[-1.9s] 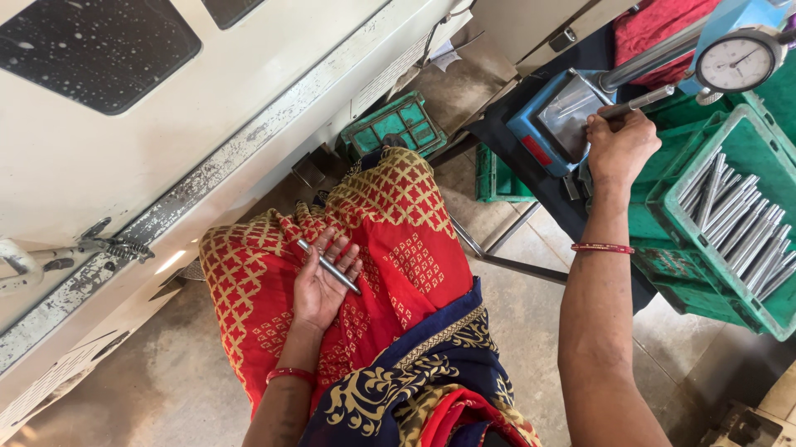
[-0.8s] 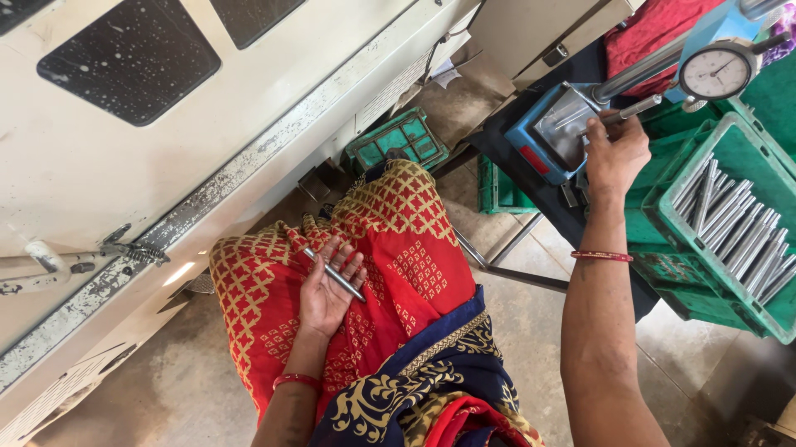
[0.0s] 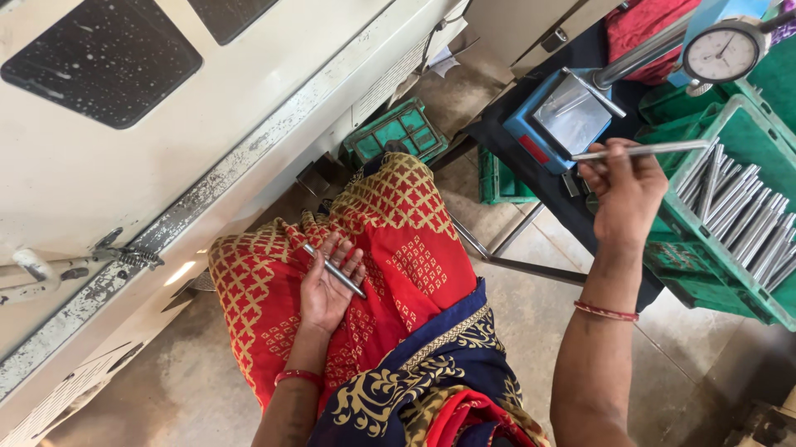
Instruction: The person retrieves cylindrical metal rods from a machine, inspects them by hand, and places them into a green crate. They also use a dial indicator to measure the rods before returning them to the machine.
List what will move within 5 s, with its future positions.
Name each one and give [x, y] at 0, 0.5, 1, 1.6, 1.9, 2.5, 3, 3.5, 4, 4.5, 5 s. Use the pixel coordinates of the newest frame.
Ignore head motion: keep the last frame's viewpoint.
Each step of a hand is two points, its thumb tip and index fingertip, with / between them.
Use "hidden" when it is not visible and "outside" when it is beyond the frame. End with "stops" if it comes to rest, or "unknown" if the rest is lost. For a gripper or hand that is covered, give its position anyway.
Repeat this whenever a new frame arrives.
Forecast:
cylindrical steel rod: [641, 150] [624, 135] [614, 129] [619, 117] [626, 110] [631, 102] [631, 104] [592, 159] [329, 264] [333, 276] [334, 275]
cylindrical steel rod: [333, 269] [334, 270] [334, 270] [334, 271] [334, 271] [335, 271] [335, 270] [337, 268] [338, 287] [480, 177] [606, 129]
right hand: [621, 146]/[614, 145] [598, 133]/[602, 128] [580, 140]/[590, 134] [582, 129]/[593, 126] [589, 123]/[598, 119] [593, 116]/[601, 113] [603, 110]/[612, 105] [583, 155]/[567, 161] [343, 284]/[349, 268] [462, 191]/[462, 188] [587, 134]/[599, 127]

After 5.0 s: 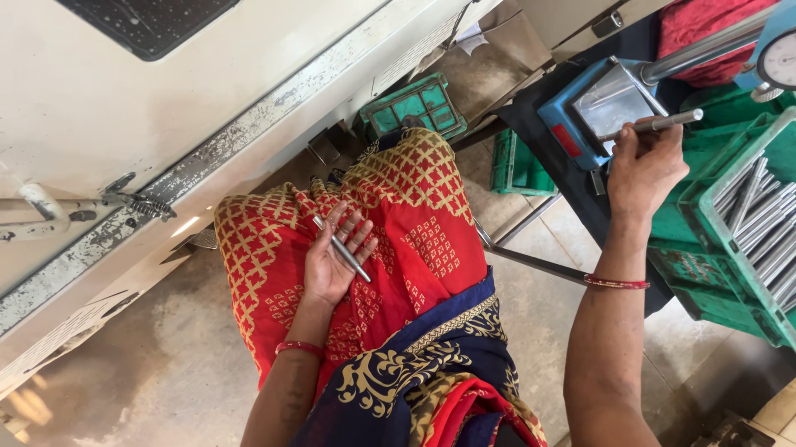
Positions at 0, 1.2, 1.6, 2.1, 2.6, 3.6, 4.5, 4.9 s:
cylindrical steel rod: [342, 248] [343, 247] [344, 248] [343, 248] [343, 248] [343, 255] [640, 174] [619, 160]
cylindrical steel rod: [649, 127] [671, 103] [674, 97] [673, 96] [672, 100] [348, 240] [647, 170] [627, 160]
left hand: [325, 222]/[343, 203] [327, 221]/[342, 202] [327, 222]/[344, 203] [327, 222]/[343, 203] [326, 222]/[344, 204] [327, 237]/[353, 216] [368, 258]/[387, 249] [358, 263]/[378, 254]
right hand: [627, 130]/[642, 124] [632, 112]/[642, 106] [635, 107]/[644, 102] [633, 107]/[642, 105] [646, 103]/[650, 102] [354, 263]/[360, 252] [616, 168]/[629, 166] [595, 170]/[618, 178]

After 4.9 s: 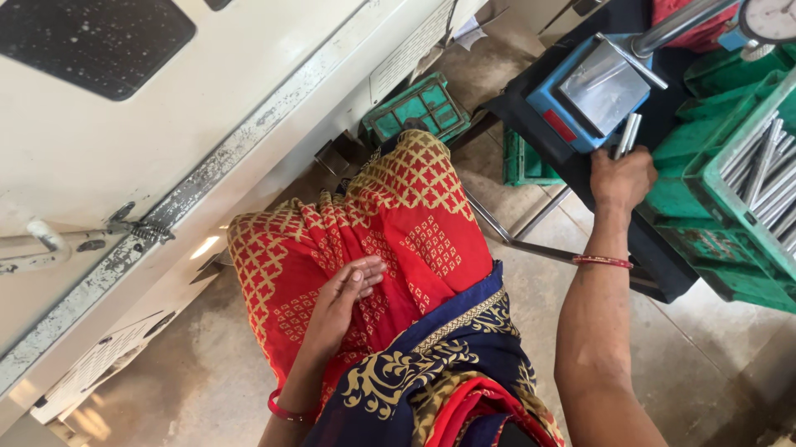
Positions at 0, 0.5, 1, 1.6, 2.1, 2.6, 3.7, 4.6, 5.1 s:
cylindrical steel rod: [623, 139] [617, 149] [620, 155] [506, 217] [388, 250] [352, 290] [365, 278] [356, 304] [374, 277]
cylindrical steel rod: [632, 139] [628, 148] [631, 154] [516, 214] [401, 244] [381, 263] [369, 270] [367, 286] [379, 271]
flat metal snap gauge with a hole: hidden hidden hidden [504, 209] [337, 272] [337, 295] [327, 299] [333, 310] [324, 302]
left hand: [358, 270]/[378, 260] [368, 269]/[388, 260] [370, 271]/[389, 262] [367, 252]/[396, 247] [324, 269]/[338, 257] [323, 266]/[349, 276] [314, 270]/[336, 284] [327, 274]/[350, 292] [310, 268]/[331, 280]
right hand: [598, 153]/[624, 158] [599, 158]/[623, 165] [607, 160]/[626, 167] [500, 221]/[510, 202] [389, 270]/[388, 259] [369, 293]/[367, 281] [357, 309]/[368, 281] [356, 323]/[356, 302] [360, 293]/[366, 279]

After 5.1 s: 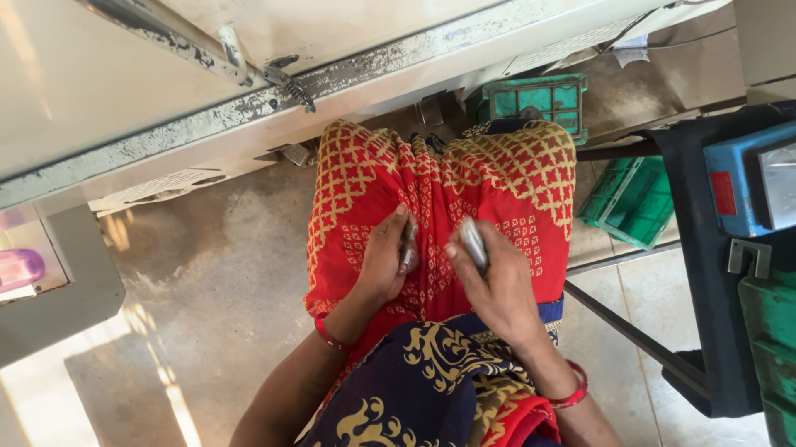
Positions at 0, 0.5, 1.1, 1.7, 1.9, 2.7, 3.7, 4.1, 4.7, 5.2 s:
cylindrical steel rod: [470, 248] [424, 256] [434, 268] [498, 238] [496, 246] [710, 200] [656, 260] [506, 254] [463, 260] [463, 232]
cylindrical steel rod: [479, 246] [458, 250] [453, 258] [505, 238] [503, 247] [718, 206] [667, 260] [518, 237] [480, 240] [504, 241]
flat metal snap gauge with a hole: [408, 246] [418, 258] [431, 258] [444, 236] [480, 259] [779, 162] stops
U-shaped metal snap gauge: [749, 256] [749, 256] [749, 256] [749, 256] [749, 256] [749, 256] [629, 239] [438, 224] [436, 251] [428, 242]
left hand: [402, 207]/[416, 228] [418, 215]/[428, 244] [433, 223]/[433, 250] [430, 213]/[441, 221] [468, 231]/[478, 223] [452, 234]/[464, 231] [476, 222]/[492, 231] [429, 209]/[446, 201] [440, 224]/[446, 237] [425, 213]/[445, 212]
right hand: [450, 256]/[460, 246] [438, 266]/[442, 258] [420, 288]/[436, 271] [478, 237]/[477, 239] [481, 242]/[476, 246] [751, 174]/[739, 163] [633, 242]/[628, 244] [488, 230]/[489, 222] [458, 256]/[454, 222] [478, 249]/[472, 237]

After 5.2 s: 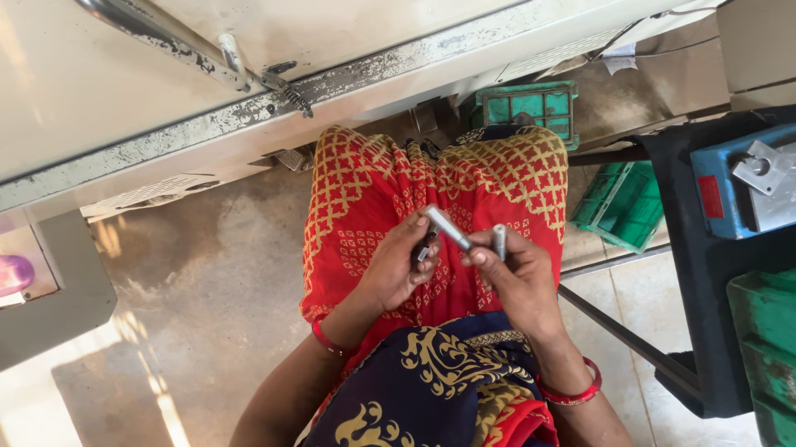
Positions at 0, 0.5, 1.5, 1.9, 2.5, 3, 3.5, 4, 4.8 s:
cylindrical steel rod: [459, 237] [441, 248] [435, 268] [445, 270] [440, 244] [438, 253] [457, 272] [448, 238] [436, 251]
cylindrical steel rod: [500, 246] [482, 253] [457, 269] [469, 277] [472, 267] [465, 263] [469, 245] [483, 233] [470, 241]
U-shaped metal snap gauge: [424, 247] [437, 247] [433, 263] [447, 262] [453, 245] [426, 264] [430, 240] [431, 242] [430, 247]
left hand: [421, 218]/[441, 217] [429, 220]/[452, 235] [442, 235]/[456, 258] [456, 231]/[463, 255] [436, 236]/[458, 238] [428, 240]/[458, 239] [446, 241]/[447, 239] [425, 228]/[439, 210] [426, 227]/[445, 237]
right hand: [474, 254]/[468, 242] [463, 258]/[461, 263] [435, 299]/[441, 282] [430, 287]/[443, 276] [456, 264]/[447, 292] [441, 267]/[447, 282] [463, 255]/[448, 249] [464, 252]/[460, 238] [453, 262]/[450, 254]

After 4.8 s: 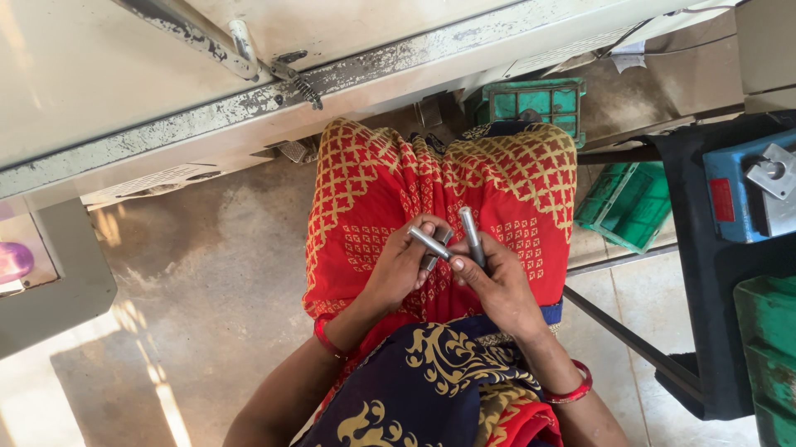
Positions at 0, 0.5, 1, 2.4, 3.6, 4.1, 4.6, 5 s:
cylindrical steel rod: [439, 250] [435, 260] [431, 274] [422, 261] [454, 244] [438, 251] [444, 248] [434, 259]
cylindrical steel rod: [474, 241] [470, 250] [469, 265] [463, 259] [476, 253] [467, 257] [468, 256] [464, 271]
U-shaped metal snap gauge: [435, 247] [437, 260] [435, 268] [426, 257] [462, 243] [451, 251] [455, 246] [449, 258]
left hand: [430, 225]/[449, 236] [436, 233]/[456, 245] [432, 242]/[457, 254] [412, 237]/[450, 242] [444, 236]/[472, 237] [428, 260]/[457, 240] [464, 262]/[451, 242] [423, 265]/[459, 245]
right hand: [456, 261]/[453, 253] [449, 272]/[447, 263] [446, 286]/[446, 281] [444, 278]/[437, 271] [455, 266]/[454, 270] [451, 263]/[441, 290] [451, 268]/[447, 287] [446, 275]/[439, 296]

